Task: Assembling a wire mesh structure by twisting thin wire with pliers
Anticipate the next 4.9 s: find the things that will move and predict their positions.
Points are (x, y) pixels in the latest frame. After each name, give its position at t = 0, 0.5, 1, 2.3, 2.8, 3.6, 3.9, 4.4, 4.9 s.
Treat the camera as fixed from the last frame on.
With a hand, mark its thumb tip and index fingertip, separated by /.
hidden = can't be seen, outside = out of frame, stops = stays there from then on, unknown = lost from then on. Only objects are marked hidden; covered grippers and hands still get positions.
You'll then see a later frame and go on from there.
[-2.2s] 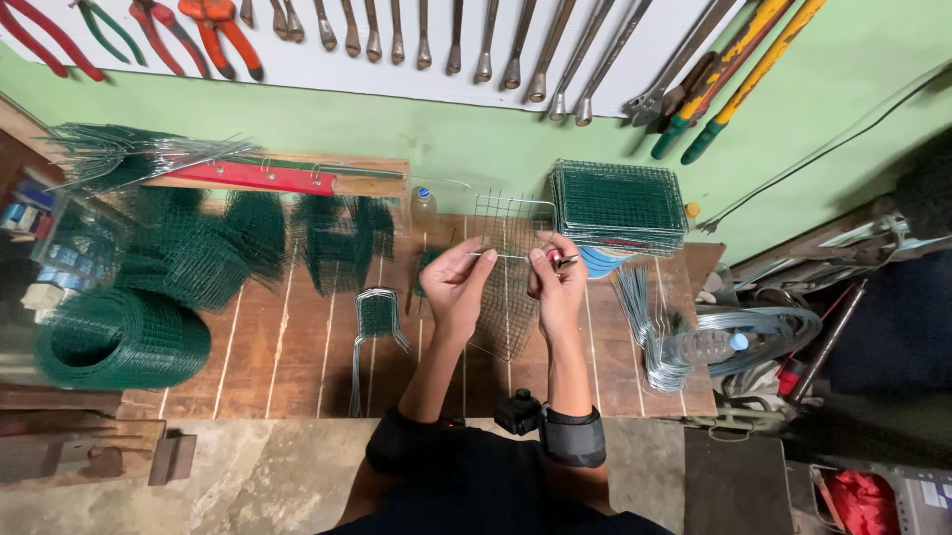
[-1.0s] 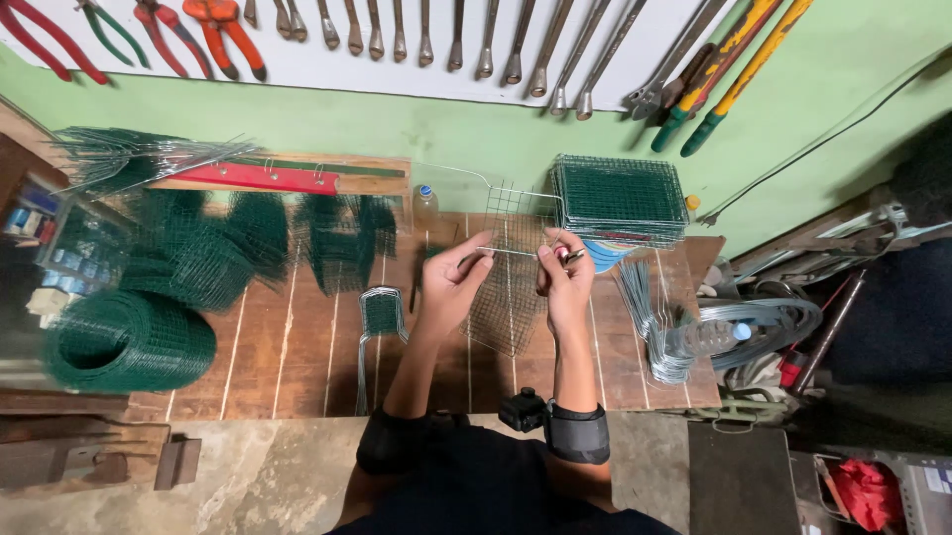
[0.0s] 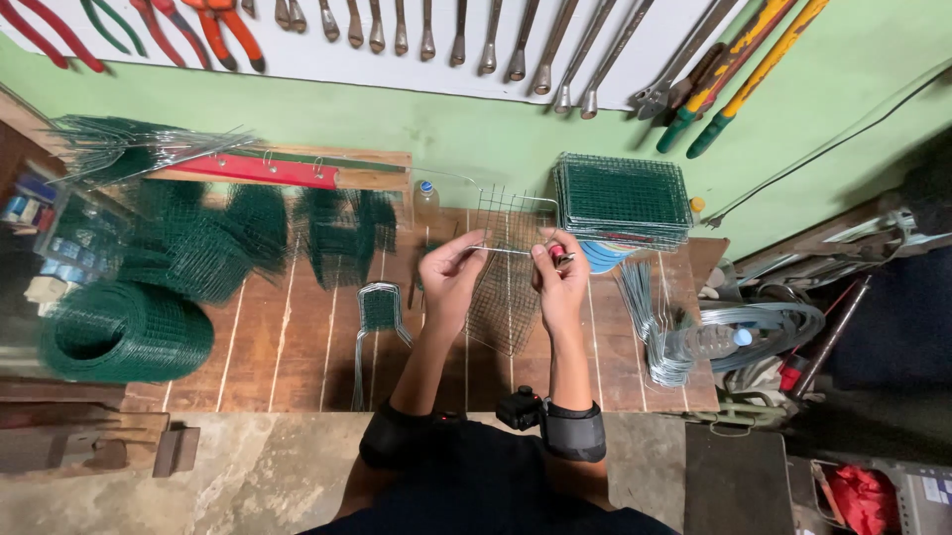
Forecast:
bent wire frame with green mesh attached: (516, 224) (521, 222) (505, 221) (473, 241) (466, 216) (451, 220) (446, 213) (440, 220) (437, 217)
small red-handled pliers: (559, 257) (569, 255) (526, 258) (522, 253) (528, 252) (503, 260) (497, 259) stops
left hand: (483, 250)/(481, 230) (465, 244)/(458, 225) (492, 249)/(456, 224) (458, 235)/(456, 209) (477, 263)/(471, 228) (461, 248)/(451, 228) (456, 250)/(445, 222) (449, 251)/(447, 229) (456, 257)/(453, 224)
right hand: (535, 248)/(542, 233) (544, 248)/(549, 231) (506, 259)/(517, 260) (497, 248)/(495, 250) (506, 240)/(503, 254) (482, 246)/(478, 258) (477, 243)/(473, 255) (469, 247)/(466, 264) (475, 244)/(469, 263)

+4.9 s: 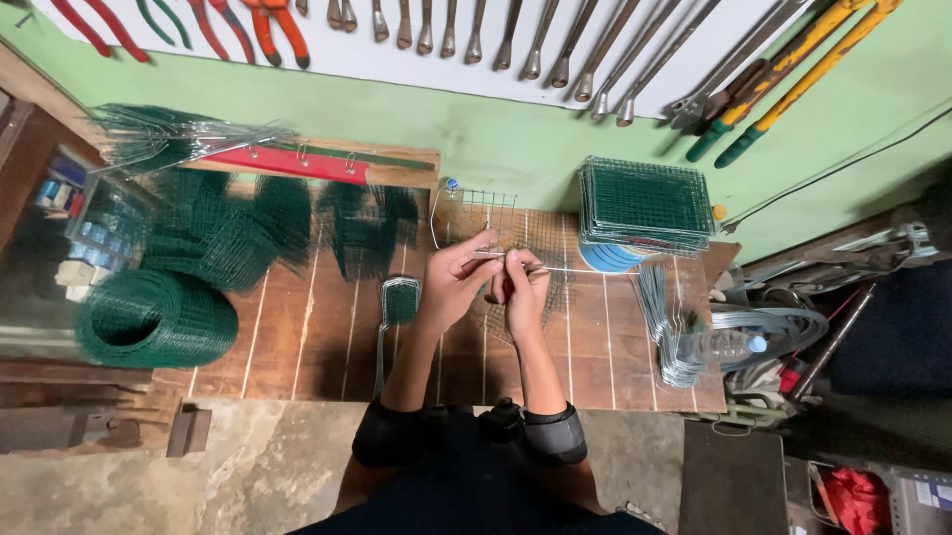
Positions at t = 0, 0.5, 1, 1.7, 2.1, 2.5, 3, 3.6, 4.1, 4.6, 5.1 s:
bent wire frame with green mesh attached: (476, 221) (481, 222) (477, 222) (500, 209) (497, 211) (496, 212) (495, 218) (505, 214) (499, 221) (502, 222) (498, 228)
right hand: (513, 251)/(507, 270) (515, 252)/(507, 267) (511, 248)/(504, 267) (543, 241)/(532, 256) (541, 244)/(532, 257) (536, 244)/(526, 258) (532, 250)/(521, 267) (548, 248)/(542, 258) (542, 253)/(537, 265) (543, 254)/(536, 267) (535, 258)/(525, 257)

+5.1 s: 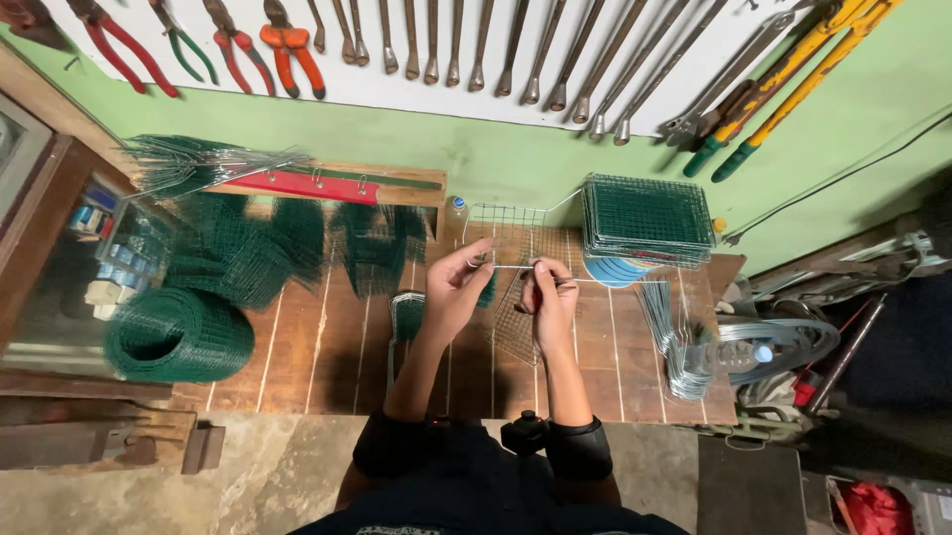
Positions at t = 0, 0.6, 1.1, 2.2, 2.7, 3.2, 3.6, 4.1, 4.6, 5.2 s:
bent wire frame with green mesh attached: (504, 236) (467, 266) (462, 300) (422, 311) (421, 302) (416, 324) (419, 333) (417, 330) (348, 374) (348, 374)
small red-handled pliers: (547, 288) (519, 297) (514, 315) (468, 324) (453, 327) (459, 343) (468, 348) (469, 347) (486, 367) (491, 332)
left hand: (491, 266)/(493, 240) (455, 273)/(453, 244) (433, 291)/(440, 255) (420, 312)/(425, 280) (428, 316)/(406, 271) (407, 349)/(400, 335) (413, 354)/(407, 340) (409, 368)/(391, 341) (346, 426)/(328, 404) (381, 361)/(377, 337)
right hand: (540, 264)/(531, 264) (506, 274)/(500, 284) (502, 297)/(498, 305) (462, 330)/(446, 314) (432, 328)/(432, 324) (431, 351)/(434, 335) (434, 360)/(446, 351) (438, 356)/(445, 339) (473, 377)/(481, 365) (480, 337)/(479, 324)

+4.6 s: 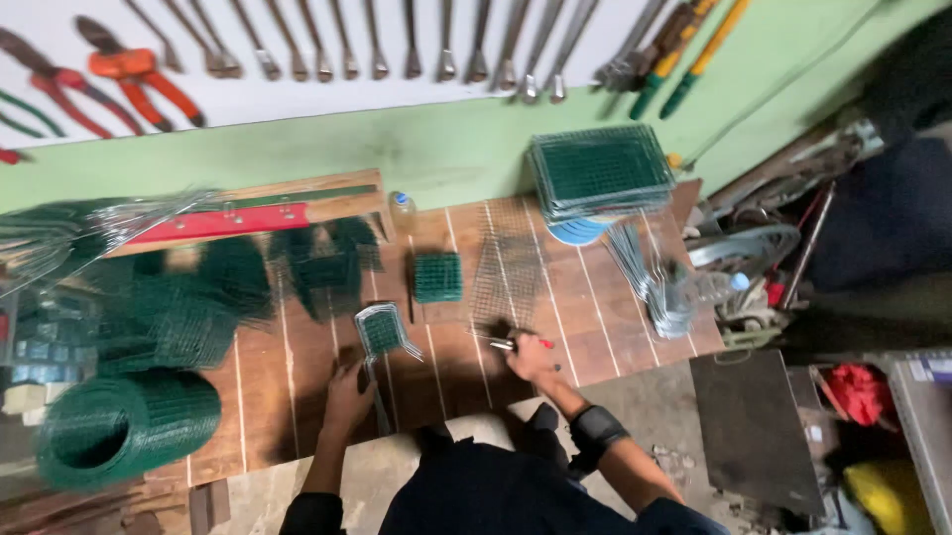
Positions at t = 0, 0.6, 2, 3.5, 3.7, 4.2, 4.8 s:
small red-handled pliers: (524, 343) (545, 319) (520, 269) (564, 272) (567, 279) (567, 268) (586, 247)
bare bent silver wire frame: hidden hidden hidden (529, 246) (529, 258) (510, 254) (495, 243)
small green mesh square: (437, 275) (437, 275) (437, 275) (437, 275) (437, 275) (437, 275) (546, 224)
left hand: (375, 385)/(357, 358) (421, 329)/(420, 302) (495, 259)/(494, 247) (501, 239)/(505, 217) (506, 249)/(512, 230) (486, 243)/(488, 221) (471, 241)/(472, 218)
right hand: (508, 351)/(517, 340) (532, 323)/(533, 307) (511, 280)/(507, 258) (539, 261)/(548, 253) (544, 270)/(552, 260) (539, 287)/(579, 229) (555, 264)/(590, 209)

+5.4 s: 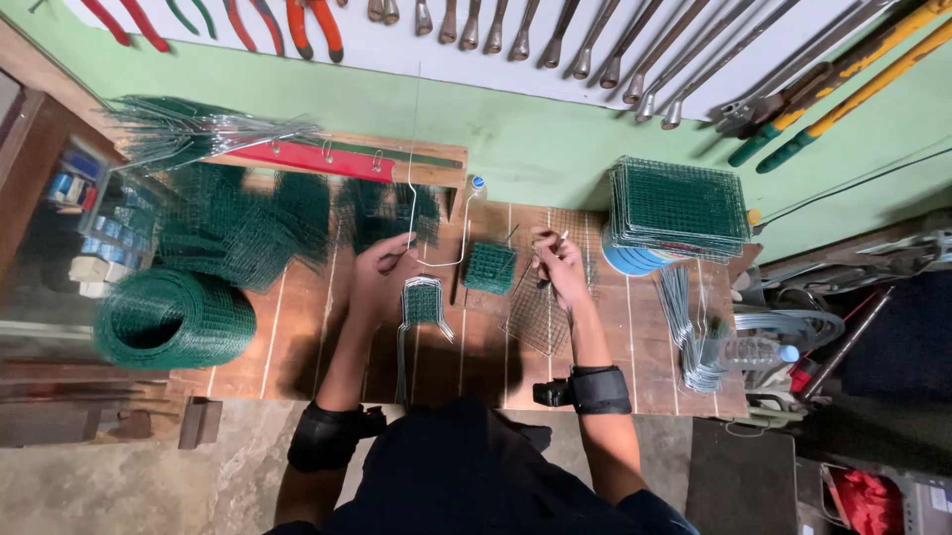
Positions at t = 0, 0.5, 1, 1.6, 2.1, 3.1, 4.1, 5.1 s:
small red-handled pliers: (553, 250) (567, 263) (557, 267) (563, 273) (557, 271) (538, 268) (553, 269) (579, 261)
bare bent silver wire frame: (436, 259) (450, 244) (495, 270) (498, 280) (507, 290) (483, 285) (495, 280) (532, 279)
small green mesh square: (547, 238) (542, 217) (529, 249) (530, 268) (527, 272) (505, 255) (498, 250) (524, 249)
left hand: (414, 256)/(413, 236) (448, 245)/(448, 223) (463, 254)/(465, 231) (463, 247)/(469, 226) (472, 258)/(479, 238) (455, 251)/(461, 234) (501, 290)/(484, 233) (534, 282)/(509, 231)
right hand: (539, 249)/(540, 247) (578, 249)/(572, 247) (534, 258)/(545, 248) (544, 269)/(555, 246) (534, 265)/(538, 255) (512, 261)/(513, 268) (533, 254)/(523, 268) (560, 250)/(556, 268)

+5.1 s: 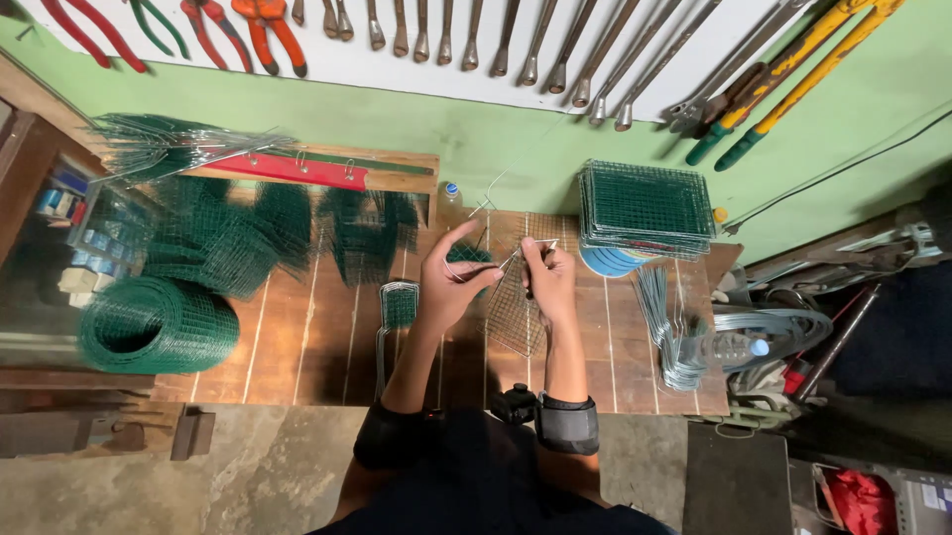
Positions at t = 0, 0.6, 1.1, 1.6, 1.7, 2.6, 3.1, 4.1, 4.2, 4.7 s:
small red-handled pliers: (546, 253) (560, 257) (555, 259) (558, 258) (558, 259) (558, 262) (565, 262) (559, 260) stops
left hand: (497, 273)/(473, 223) (512, 282)/(488, 232) (499, 265)/(486, 231) (511, 304)/(501, 239) (512, 305)/(502, 240) (511, 282)/(483, 234) stops

